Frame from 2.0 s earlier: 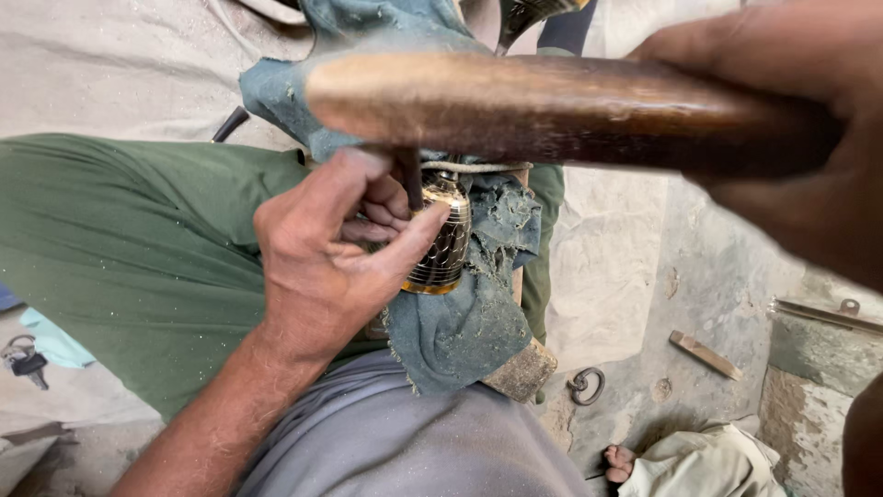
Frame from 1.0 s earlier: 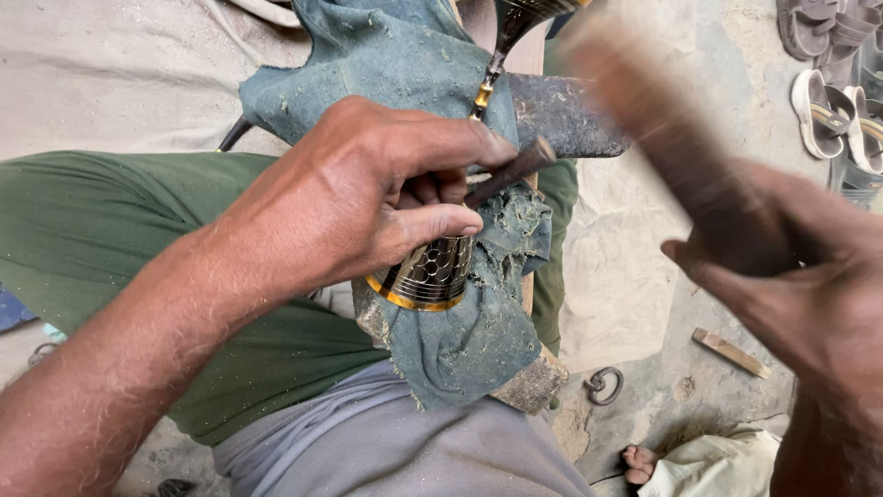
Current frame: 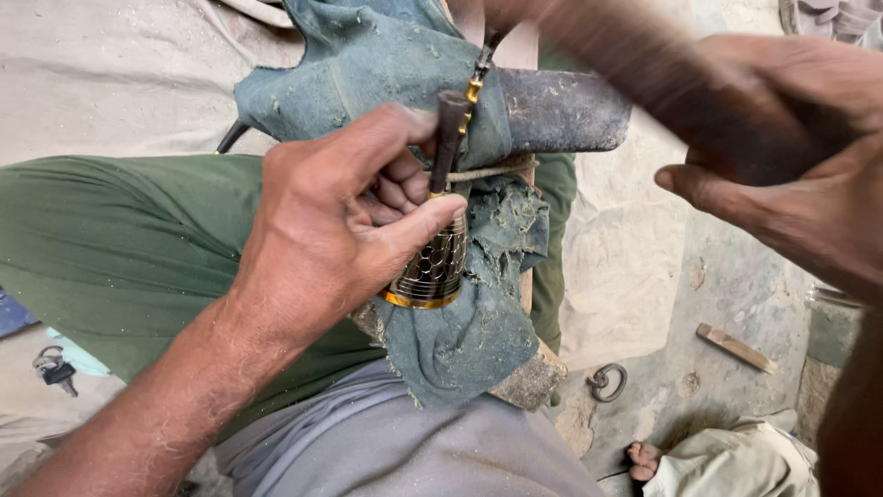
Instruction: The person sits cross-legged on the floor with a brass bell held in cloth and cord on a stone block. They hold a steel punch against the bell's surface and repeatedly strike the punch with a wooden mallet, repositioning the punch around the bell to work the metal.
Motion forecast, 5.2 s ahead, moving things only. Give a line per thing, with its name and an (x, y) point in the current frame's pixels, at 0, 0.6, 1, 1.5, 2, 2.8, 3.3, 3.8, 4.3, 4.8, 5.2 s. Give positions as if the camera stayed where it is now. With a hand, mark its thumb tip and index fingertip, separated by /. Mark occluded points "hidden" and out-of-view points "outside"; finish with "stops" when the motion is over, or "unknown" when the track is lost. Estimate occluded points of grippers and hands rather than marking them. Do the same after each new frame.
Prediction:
wooden mallet stick: (676, 83) (640, 238) (676, 307) (613, 260) (754, 231) (647, 286) (755, 269) (637, 291) (690, 194) (818, 145) (635, 144)
steel punch: (446, 145) (526, 208) (528, 262) (443, 190) (488, 217) (470, 197) (496, 224) (493, 198) (442, 200) (458, 202) (424, 209)
left hand: (455, 209)/(438, 137) (480, 252)/(517, 199) (467, 257)/(491, 252) (441, 248)/(438, 167) (463, 260)/(487, 196) (458, 254)/(479, 175) (479, 266)/(513, 199) (472, 251)/(501, 179) (449, 245)/(444, 169) (452, 253)/(449, 177) (435, 251)/(413, 198)
right hand: (677, 178)/(700, 124) (604, 297)/(643, 248) (599, 301)/(648, 282) (574, 284)/(586, 251) (611, 305)/(647, 267) (570, 341)/(589, 317) (630, 323)/(664, 285) (565, 349)/(588, 319) (649, 283)/(710, 203) (711, 247)/(737, 175) (712, 203)/(726, 129)

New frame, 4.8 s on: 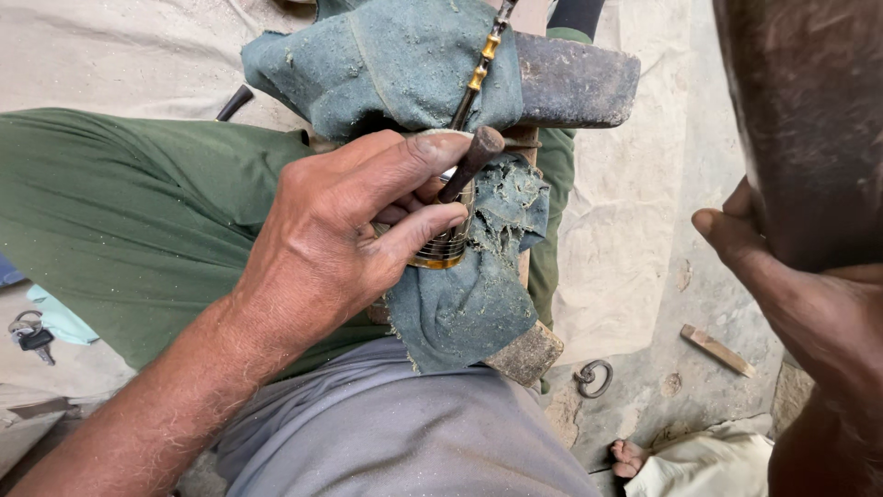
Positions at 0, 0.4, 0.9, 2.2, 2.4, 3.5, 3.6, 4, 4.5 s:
wooden mallet stick: (807, 131) (636, 126) (747, 67) (774, 86) (729, 95) (723, 329) (666, 300) (543, 275) (623, 238)
steel punch: (468, 167) (433, 173) (388, 169) (431, 159) (430, 158) (555, 216) (435, 115) (331, 250) (358, 281)
engraved black and brass bell-shaped goblet: (458, 124) (458, 124) (458, 124) (458, 124) (458, 124) (458, 124) (458, 124) (458, 124) (460, 142)
left hand: (458, 221)/(461, 141) (442, 218)/(424, 160) (430, 197)/(391, 180) (448, 205)/(426, 145) (446, 209)/(424, 139) (570, 234)/(680, 181) (510, 169)/(555, 64) (350, 260)/(340, 232) (353, 268)/(354, 239)
right hand: (704, 230)/(731, 159) (708, 184)/(724, 113) (755, 155)/(764, 141) (697, 187)/(735, 139) (681, 193)/(732, 146) (626, 308)/(644, 306) (594, 299)/(610, 291) (531, 301)/(551, 279) (458, 252)/(443, 238)

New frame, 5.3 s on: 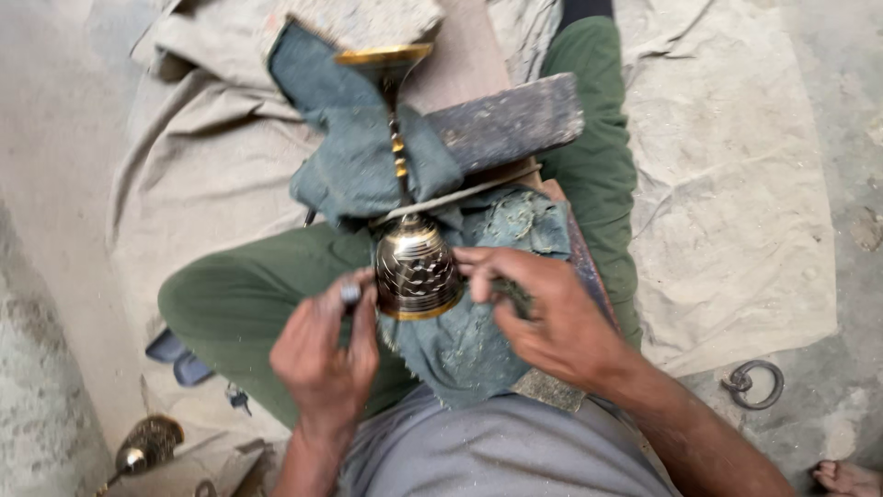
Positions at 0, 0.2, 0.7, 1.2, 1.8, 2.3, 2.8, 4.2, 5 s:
wooden mallet stick: (586, 269) (586, 269) (586, 269) (586, 269) (591, 286) (614, 266) (610, 257) (674, 171) (620, 135)
steel punch: (350, 294) (338, 283) (357, 300) (359, 321) (340, 250) (400, 211) (380, 246) (456, 185) (465, 198)
engraved black and brass bell-shaped goblet: (410, 218) (410, 217) (411, 219) (411, 221) (400, 192) stops
left hand: (371, 288)/(362, 269) (364, 286)/(351, 269) (378, 291)/(369, 276) (383, 308)/(370, 294) (383, 276)/(368, 242) (424, 252)/(411, 210) (405, 282)/(389, 240) (456, 238)/(453, 172) (456, 249)/(453, 191)
right hand: (499, 299)/(480, 295) (516, 293)/(506, 290) (508, 295)/(486, 294) (513, 293)/(492, 284) (598, 335)/(613, 277) (616, 310)/(619, 266) (606, 294)/(618, 260) (618, 270)/(639, 241) (648, 213)/(650, 177)

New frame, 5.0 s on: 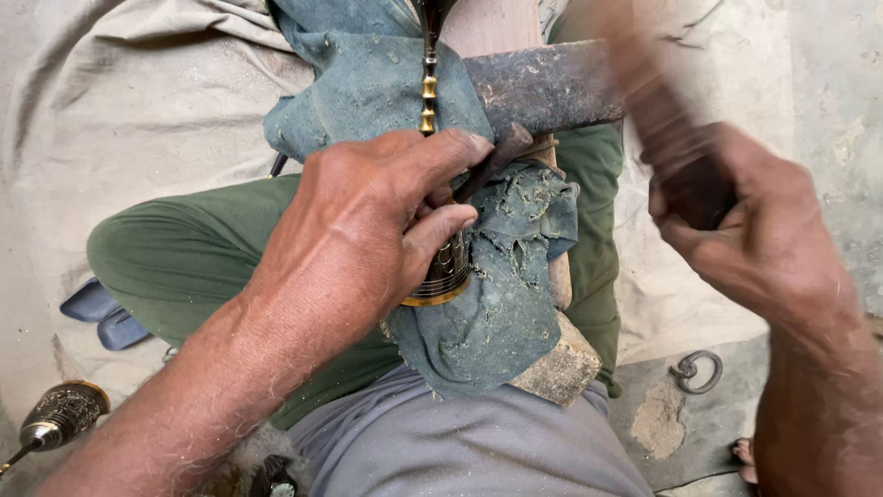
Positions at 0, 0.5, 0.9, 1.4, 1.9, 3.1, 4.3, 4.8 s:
wooden mallet stick: (660, 117) (620, 126) (634, 157) (699, 199) (758, 310) (698, 138) (829, 51) (623, 109)
steel punch: (490, 166) (464, 167) (465, 187) (510, 225) (531, 285) (499, 161) (374, 184) (465, 170)
left hand: (469, 224)/(478, 155) (459, 220)/(451, 148) (462, 235)/(458, 169) (475, 266)/(497, 214) (475, 288)/(516, 276) (474, 217)/(489, 144) (425, 210)/(375, 199) (462, 225)/(448, 162)
right hand: (655, 205)/(664, 168) (681, 182)/(673, 132) (701, 206)/(690, 164) (684, 243)/(704, 238) (684, 267)/(726, 258) (611, 223)/(627, 187) (740, 131)/(726, 75) (693, 189)/(685, 140)

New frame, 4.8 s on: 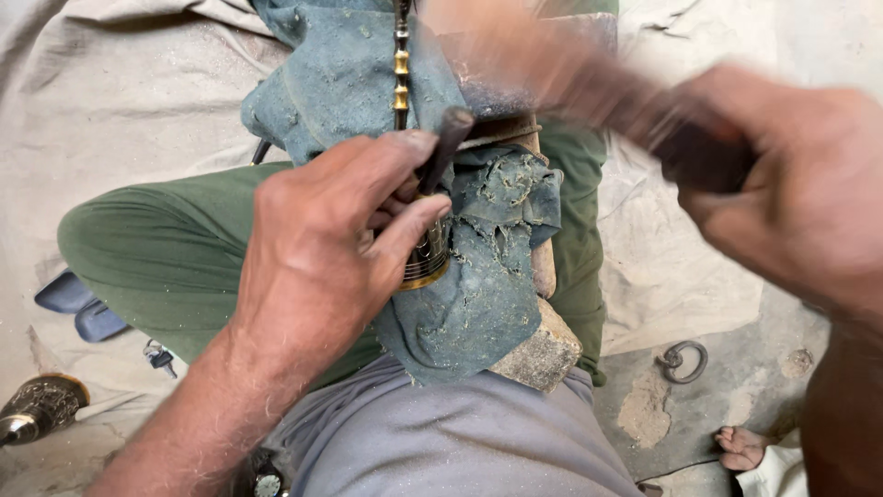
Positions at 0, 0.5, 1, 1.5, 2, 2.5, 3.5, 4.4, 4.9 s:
wooden mallet stick: (607, 94) (604, 206) (636, 263) (692, 79) (430, 118) (521, 143) (612, 167) (700, 240) (693, 66)
steel punch: (443, 152) (510, 206) (510, 245) (357, 151) (355, 207) (357, 210) (494, 184) (435, 172) (405, 159)
left hand: (441, 209)/(426, 144) (456, 241)/(484, 202) (463, 239)/(528, 225) (404, 197)/(359, 153) (398, 204)/(348, 211) (407, 207)/(358, 214) (457, 232)/(467, 183) (444, 225)/(459, 159) (421, 209)/(392, 145)
right hand: (676, 176)/(669, 126) (606, 236)/(619, 240) (595, 258)/(613, 250) (676, 163)/(699, 156) (644, 119)/(555, 13) unknown

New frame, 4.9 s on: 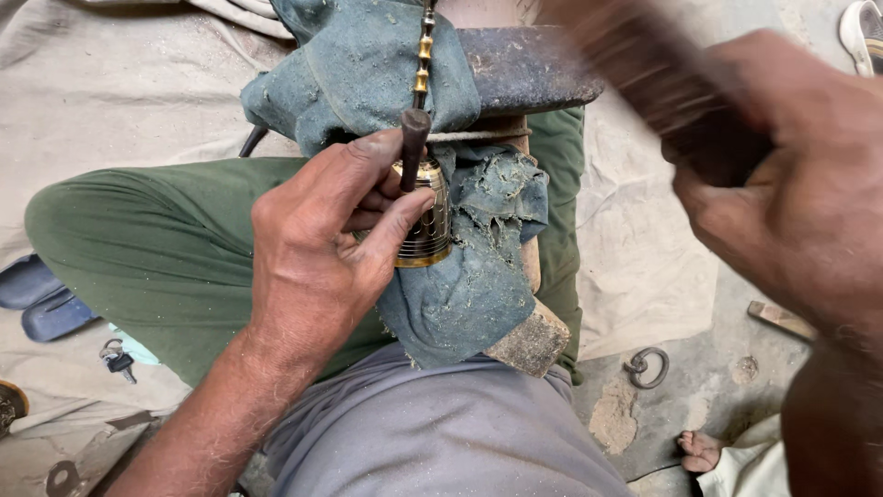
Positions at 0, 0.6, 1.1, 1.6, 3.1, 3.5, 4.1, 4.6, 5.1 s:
wooden mallet stick: (662, 83) (436, 53) (412, 88) (643, 108) (757, 87) (739, 23) (588, 111) (626, 170) (733, 180)
steel punch: (411, 152) (374, 182) (362, 195) (443, 165) (438, 174) (383, 178) (347, 180) (399, 182) (377, 188)
left hand: (423, 200)/(401, 138) (414, 206)/(370, 191) (411, 206)/(368, 206) (444, 214)/(430, 162) (434, 222)/(425, 151) (416, 213)/(377, 179) (391, 210)/(363, 171) (423, 220)/(395, 171) (416, 222)/(385, 183)
right hand: (684, 144)/(680, 109) (660, 109)/(609, 40) (684, 129)/(647, 75) (674, 175)/(685, 160) (677, 168)/(698, 138) (675, 99)/(685, 53) (602, 206)/(615, 178) (573, 261)/(599, 233) (620, 282)/(660, 204)

